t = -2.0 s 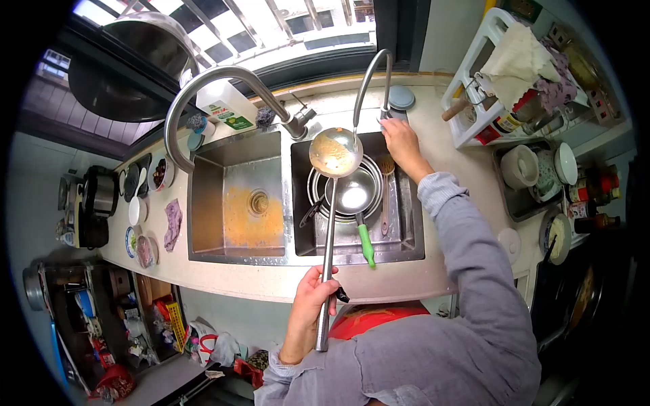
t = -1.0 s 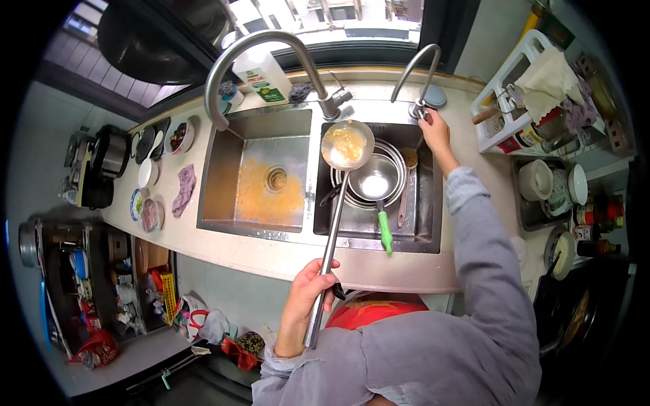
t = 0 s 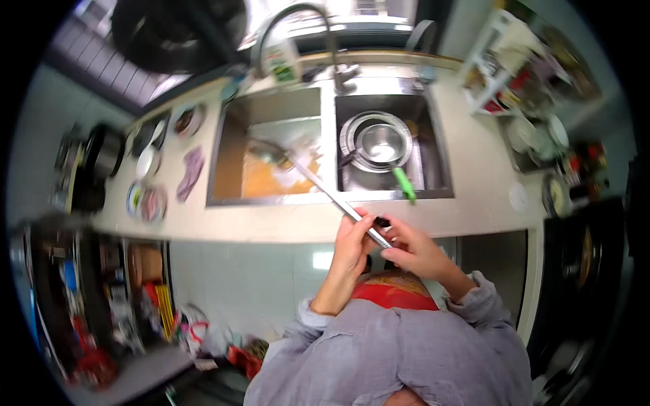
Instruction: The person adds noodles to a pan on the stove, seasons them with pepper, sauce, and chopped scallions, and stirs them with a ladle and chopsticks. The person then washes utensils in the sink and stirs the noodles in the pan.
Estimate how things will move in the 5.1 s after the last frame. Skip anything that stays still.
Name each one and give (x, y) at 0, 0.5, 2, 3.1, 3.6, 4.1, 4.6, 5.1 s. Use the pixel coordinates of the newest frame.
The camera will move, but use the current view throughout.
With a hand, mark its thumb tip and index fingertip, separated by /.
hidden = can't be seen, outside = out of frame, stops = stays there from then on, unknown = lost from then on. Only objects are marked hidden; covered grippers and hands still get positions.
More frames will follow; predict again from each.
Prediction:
long steel ladle: (313, 180) (541, 218) (596, 305) (606, 302) stops
pale green bowl with blue pattern: (556, 196) (556, 196) (555, 197) (592, 217) (595, 254) (596, 257) (595, 265) (594, 257)
pair of black chopsticks: (552, 203) (552, 203) (552, 203) (547, 206) (589, 273) (580, 290) (571, 290) (579, 282)
clump of noodles: (557, 197) (557, 197) (554, 198) (588, 218) (599, 259) (599, 256) (592, 259) (599, 254)
left hand: (367, 219)/(365, 213) (509, 278)/(504, 275) (556, 194)/(551, 191) (591, 223)/(593, 211) (600, 255)/(600, 244) (602, 257)/(604, 240) (602, 263)/(602, 247) (602, 258)/(602, 242)
right hand: (389, 251)/(384, 219) (494, 302)/(494, 277) (570, 346)/(583, 334) (601, 254)/(609, 242) unknown

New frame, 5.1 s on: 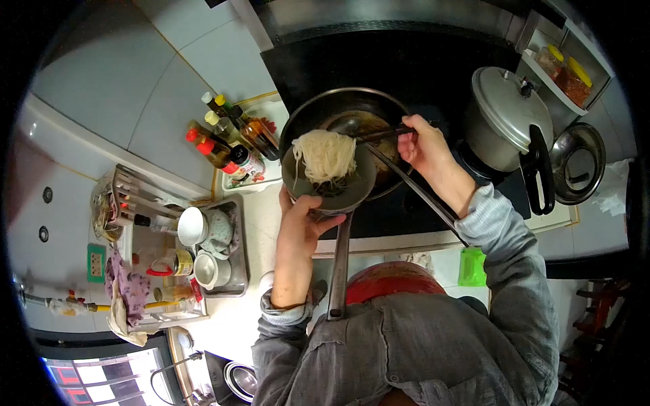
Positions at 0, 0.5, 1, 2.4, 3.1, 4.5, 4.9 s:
long steel ladle: (400, 174) (400, 174) (400, 174) (400, 174) (400, 174) (400, 174) (392, 196)
pale green bowl with blue pattern: (329, 179) (273, 192) (272, 193) (242, 370) outside (244, 344) (243, 342)
pair of black chopsticks: (384, 134) (396, 113) (383, 126) (431, 267) (271, 386) (239, 351) (246, 352)
clump of noodles: (325, 155) (338, 127) (341, 167) (338, 174) stops
left hand: (317, 200)/(297, 176) (268, 221)/(247, 200) (267, 221)/(244, 198) (253, 377)/(243, 364) outside (247, 351)/(248, 346) (223, 381)/(215, 377)
right hand: (406, 116)/(405, 126) (413, 103)/(409, 111) (382, 112)/(383, 124) (419, 322)/(394, 303) outside (269, 377)/(253, 378) (439, 244)/(434, 218)

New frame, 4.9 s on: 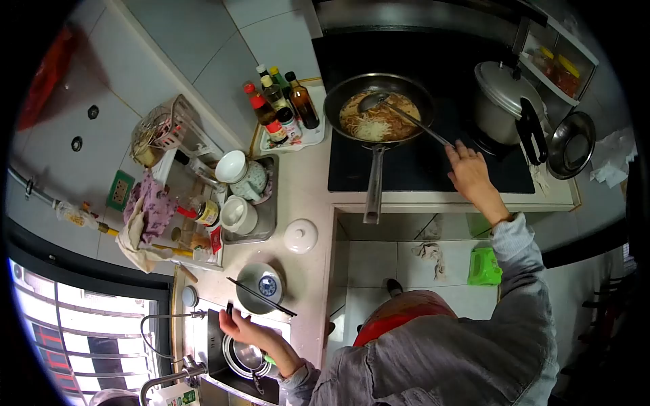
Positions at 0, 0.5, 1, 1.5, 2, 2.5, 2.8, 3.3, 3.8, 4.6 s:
long steel ladle: (416, 123) (416, 132) (418, 128) (417, 138) (420, 135) (435, 124) (429, 115) (417, 113) (405, 115) (400, 117)
clump of noodles: (372, 128) (372, 128) (377, 115) stops
left hand: (233, 311)/(223, 309) (374, 190)/(372, 179) (375, 192)/(370, 179) (376, 192)/(370, 180) (378, 192)/(372, 181) (375, 189)/(374, 180) (349, 203)/(349, 198) (238, 222)/(234, 227) (219, 213)/(217, 216) (217, 221)/(218, 222)
right hand: (455, 170)/(449, 145) (482, 186)/(466, 156) (465, 173)/(455, 148) (467, 188)/(456, 160) (462, 182)/(451, 156) (465, 166)/(459, 145) (458, 159)/(452, 138) (437, 153)/(436, 134) (418, 156)/(417, 135) (412, 160)/(412, 139)

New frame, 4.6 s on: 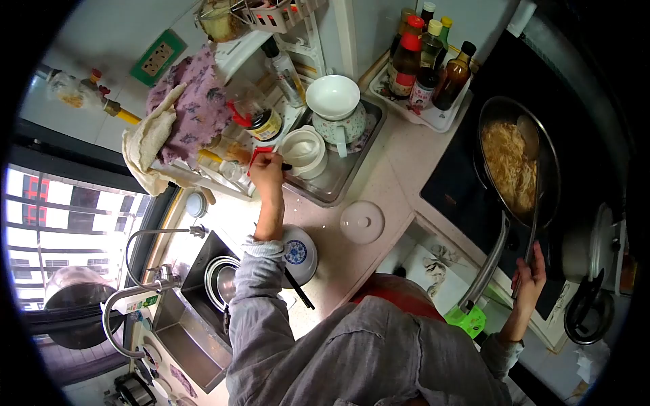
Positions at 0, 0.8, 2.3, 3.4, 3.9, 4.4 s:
long steel ladle: (536, 198) (532, 235) (541, 222) (545, 205) (531, 230) (528, 226)
small white spoon: (297, 149) (528, 162) (470, 135) (334, 149) hidden hidden
left hand: (278, 154)/(278, 156) (513, 151)/(512, 148) (445, 139)/(442, 139) (340, 152)/(329, 146) (460, 182)/(454, 170) (572, 289)/(572, 280)
right hand: (522, 261)/(535, 241) (537, 319)/(549, 295) (554, 308)/(561, 280) (543, 282)/(555, 258) (564, 318)/(575, 305) (590, 314)/(592, 310)

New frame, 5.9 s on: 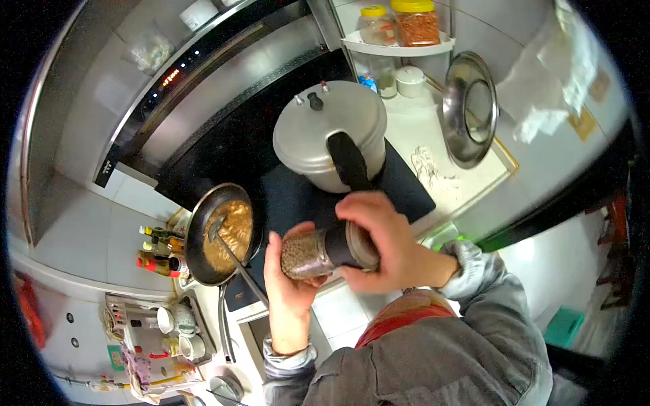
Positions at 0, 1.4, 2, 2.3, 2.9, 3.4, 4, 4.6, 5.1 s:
glass pepper grinder with black top: (327, 251) (392, 328) (358, 324) (338, 320) (315, 332) (313, 341) (299, 337) (295, 352) (303, 362)
left hand: (267, 236)/(306, 224) (365, 311)/(366, 306) (345, 333)/(336, 324) (321, 383)/(297, 350) (293, 387)/(276, 363) (295, 388)/(267, 372) (278, 386)/(259, 366) (288, 388)/(256, 368) (301, 396)/(280, 385)
right hand: (347, 262)/(343, 207) (403, 326)/(405, 306) (384, 313)/(378, 301) (355, 312)/(343, 308) (328, 326)/(320, 316) (316, 340)/(310, 325) (310, 328)/(306, 318) (302, 349)/(296, 334) (296, 354)/(290, 361)

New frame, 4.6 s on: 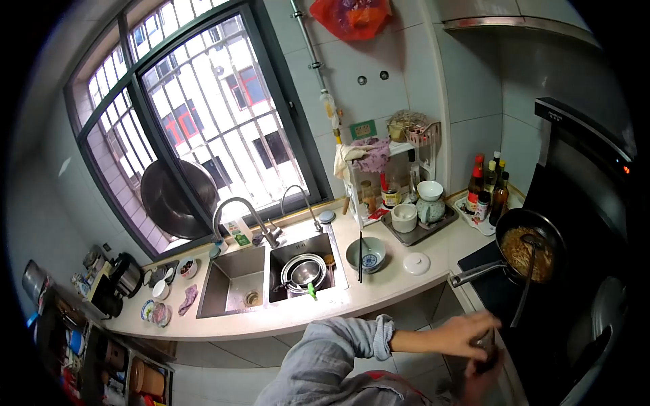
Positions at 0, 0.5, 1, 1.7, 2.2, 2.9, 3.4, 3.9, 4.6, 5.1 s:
glass pepper grinder with black top: (484, 350) (484, 361) (482, 372) (489, 381) (491, 375) (483, 397) (495, 378) (489, 377) (487, 373) (492, 369)
left hand: (478, 357)/(496, 326) (484, 373)/(500, 354) (488, 374)/(501, 356) (491, 385)/(509, 371) (495, 378)/(497, 368) (491, 403)/(512, 388) (499, 377)/(503, 364) (500, 350)/(491, 357) (494, 353)/(486, 351) (494, 351)/(492, 347)
right hand: (487, 355)/(492, 346) (489, 352)/(480, 348) (494, 368)/(489, 360) (501, 374)/(490, 371) (501, 383)/(497, 377) (494, 388)/(489, 379) (501, 391)/(500, 385) (499, 388)/(508, 383) (496, 385)/(504, 378) (505, 380)/(511, 373)

